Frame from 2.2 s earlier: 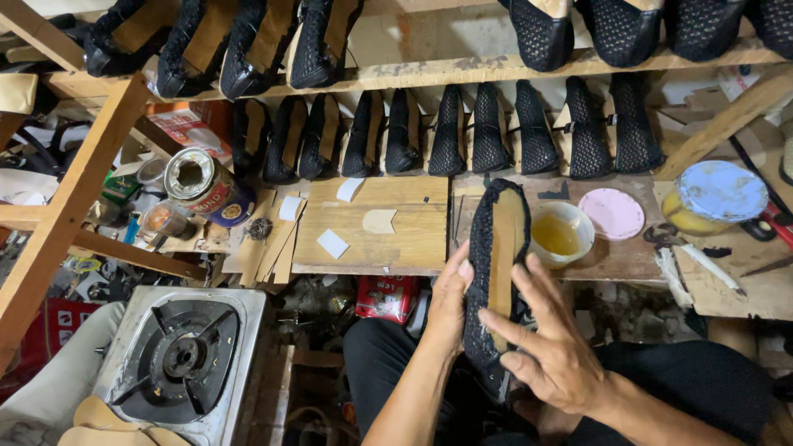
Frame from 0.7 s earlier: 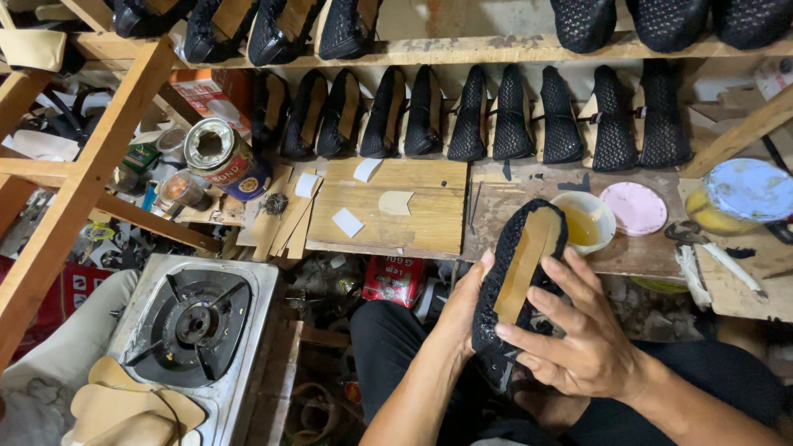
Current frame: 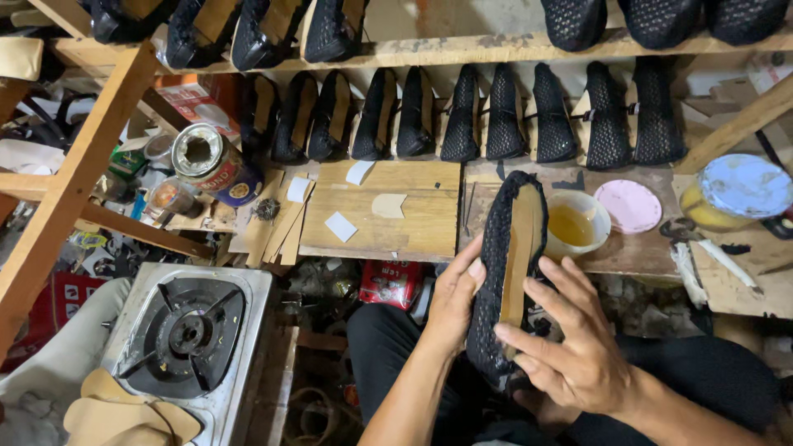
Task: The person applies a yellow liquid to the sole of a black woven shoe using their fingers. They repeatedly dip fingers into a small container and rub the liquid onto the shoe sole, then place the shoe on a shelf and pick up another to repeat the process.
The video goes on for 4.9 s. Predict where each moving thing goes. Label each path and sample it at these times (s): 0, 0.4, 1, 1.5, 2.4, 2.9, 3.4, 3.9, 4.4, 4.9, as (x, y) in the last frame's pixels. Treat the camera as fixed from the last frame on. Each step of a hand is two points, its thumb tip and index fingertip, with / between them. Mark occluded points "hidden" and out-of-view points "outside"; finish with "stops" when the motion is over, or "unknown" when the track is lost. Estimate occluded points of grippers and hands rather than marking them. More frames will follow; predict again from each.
black woven shoe: (508, 275) (516, 293) (454, 297) (491, 319) (516, 333) (510, 331) (484, 308) (502, 321) (507, 327) (508, 329)
left hand: (481, 265)/(490, 233) (485, 287)/(498, 252) (426, 273)/(451, 253) (459, 270)/(491, 249) (495, 289)/(519, 254) (490, 296)/(500, 262) (444, 273)/(473, 250) (474, 296)/(501, 260) (489, 305)/(505, 262) (497, 317)/(506, 265)
right hand: (519, 368)/(496, 344) (526, 337)/(503, 318) (537, 262)/(555, 230) (551, 315)/(526, 286) (531, 328)/(512, 313) (546, 296)/(532, 274) (540, 259)/(557, 229) (541, 314)/(521, 264) (521, 307)/(509, 288) (533, 292)/(525, 268)

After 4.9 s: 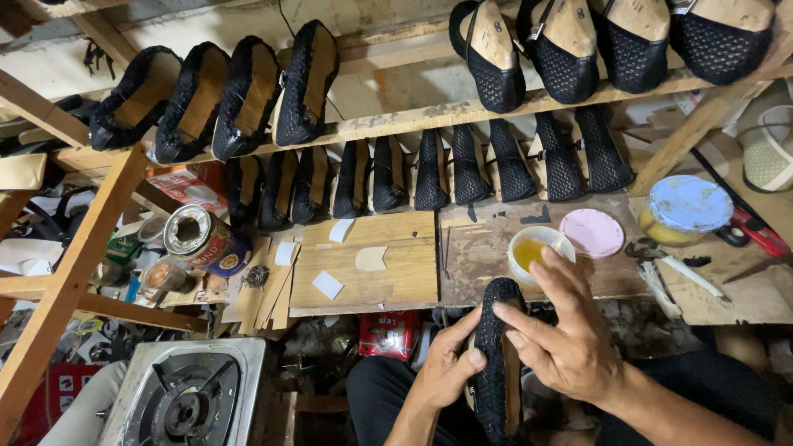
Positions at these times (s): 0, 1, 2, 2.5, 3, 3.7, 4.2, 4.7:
black woven shoe: (498, 365) (485, 346) (463, 328) (478, 309) (482, 313) (476, 313) (472, 315) (470, 315)
left hand: (483, 355)/(489, 301) (441, 308)/(471, 289) (425, 335)/(447, 297) (449, 317)/(462, 278) (451, 314)/(465, 282) (443, 309)/(460, 283) (435, 312)/(454, 285) (440, 332)/(452, 284)
right hand: (511, 326)/(499, 304) (512, 365)/(495, 341) (529, 266)/(543, 269) (492, 430)/(466, 372) (496, 387)/(468, 353) (485, 404)/(460, 379) (496, 408)/(475, 384) (486, 395)/(465, 368)

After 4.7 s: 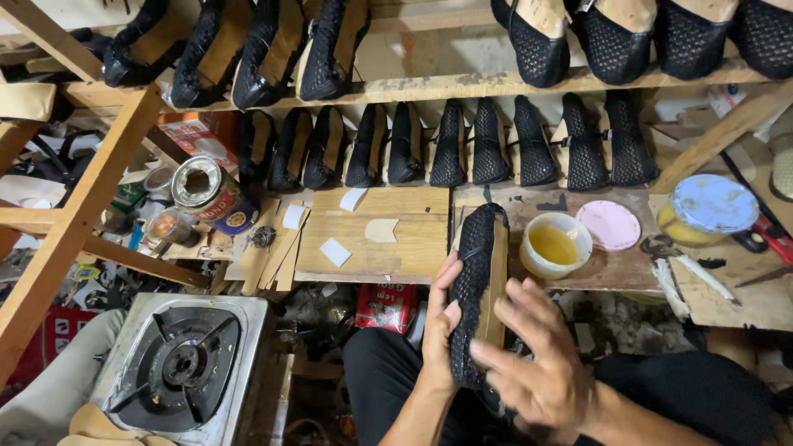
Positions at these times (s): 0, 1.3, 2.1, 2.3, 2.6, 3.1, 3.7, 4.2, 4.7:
black woven shoe: (480, 295) (484, 317) (474, 300) (476, 304) (488, 320) (461, 334) (464, 322) (485, 331) (488, 336)
left hand: (448, 308)/(463, 263) (454, 306)/(462, 276) (453, 297)/(451, 266) (453, 300)/(451, 269) (464, 314)/(466, 282) (436, 321)/(445, 288) (436, 312)/(443, 276) (451, 311)/(472, 279) (471, 320)/(480, 285)
right hand: (489, 373)/(471, 344) (503, 335)/(486, 287) (490, 363)/(478, 333) (494, 364)/(477, 340) (508, 327)/(497, 306) (527, 269)/(532, 250) (520, 279)/(534, 254) (526, 325)/(508, 277) (518, 327)/(504, 299)

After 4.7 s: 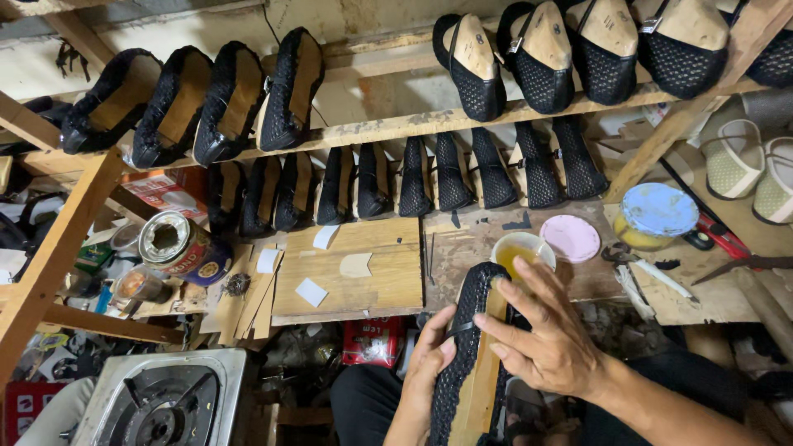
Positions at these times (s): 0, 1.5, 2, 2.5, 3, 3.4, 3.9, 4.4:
black woven shoe: (471, 359) (459, 372) (457, 375) (451, 373) (457, 362) (438, 317) (452, 320) (466, 331)
left hand: (451, 345)/(458, 308) (426, 359)/(445, 320) (426, 365)/(444, 324) (417, 366)/(445, 321) (425, 347)/(438, 312) (409, 303)/(421, 273) (422, 301)/(432, 272) (438, 312)/(450, 276)
right hand: (496, 347)/(479, 321) (517, 315)/(502, 285) (494, 330)/(479, 309) (509, 338)/(490, 302) (485, 330)/(476, 304) (502, 287)/(516, 253) (522, 274)/(532, 278) (513, 307)/(481, 271)

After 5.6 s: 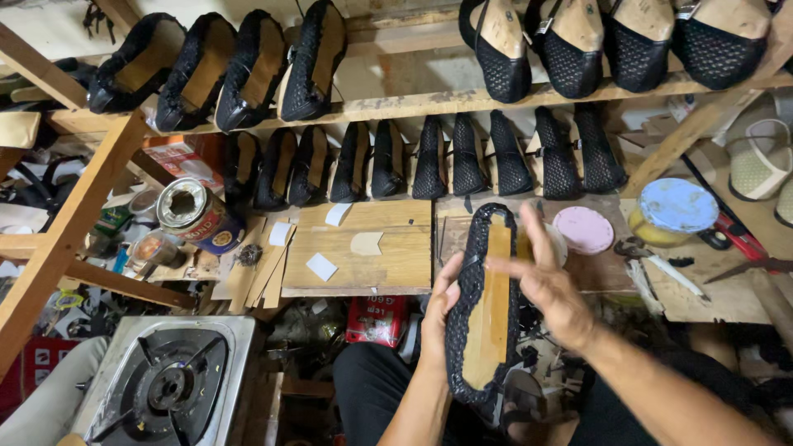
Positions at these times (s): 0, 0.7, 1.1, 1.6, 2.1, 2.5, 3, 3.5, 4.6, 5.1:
black woven shoe: (482, 304) (468, 289) (475, 292) (491, 311) (476, 300) (462, 297) (482, 317) (467, 266) (377, 60) (377, 60)
left hand: (455, 288)/(462, 255) (442, 271)/(451, 244) (449, 275)/(455, 248) (467, 292)/(475, 259) (451, 276)/(453, 249) (432, 294)/(416, 257) (368, 311)/(421, 308) (392, 296)/(417, 283) (351, 120)/(365, 129) (407, 214)/(406, 218)
right hand: (528, 282)/(490, 270) (506, 345)/(483, 314) (495, 375)/(480, 342) (529, 294)/(514, 260) (491, 380)/(472, 340) (530, 344)/(508, 300) (570, 330)/(569, 256) (594, 244)/(611, 199) (586, 241)/(598, 218) (584, 244)/(593, 220)

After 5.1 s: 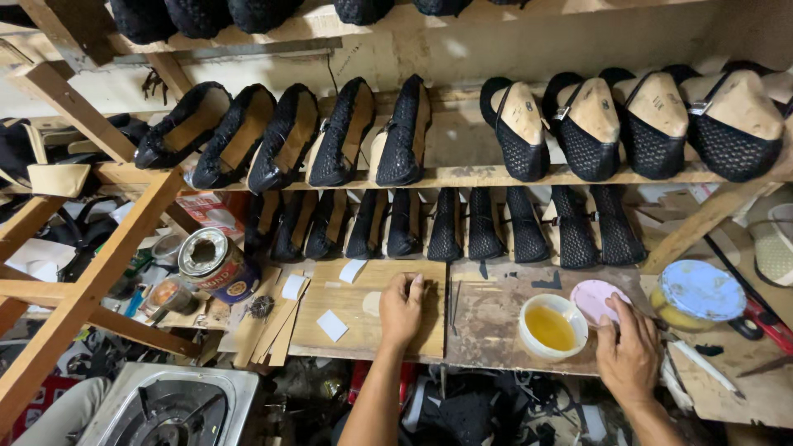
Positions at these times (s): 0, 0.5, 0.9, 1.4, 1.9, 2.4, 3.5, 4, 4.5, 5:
right hand: (604, 318)/(613, 293) (613, 315)/(618, 291) (599, 316)/(613, 293) (597, 319)/(607, 295) (596, 323)/(604, 302) (605, 320)/(612, 303) (601, 328)/(607, 310) (593, 329)/(599, 311) stops

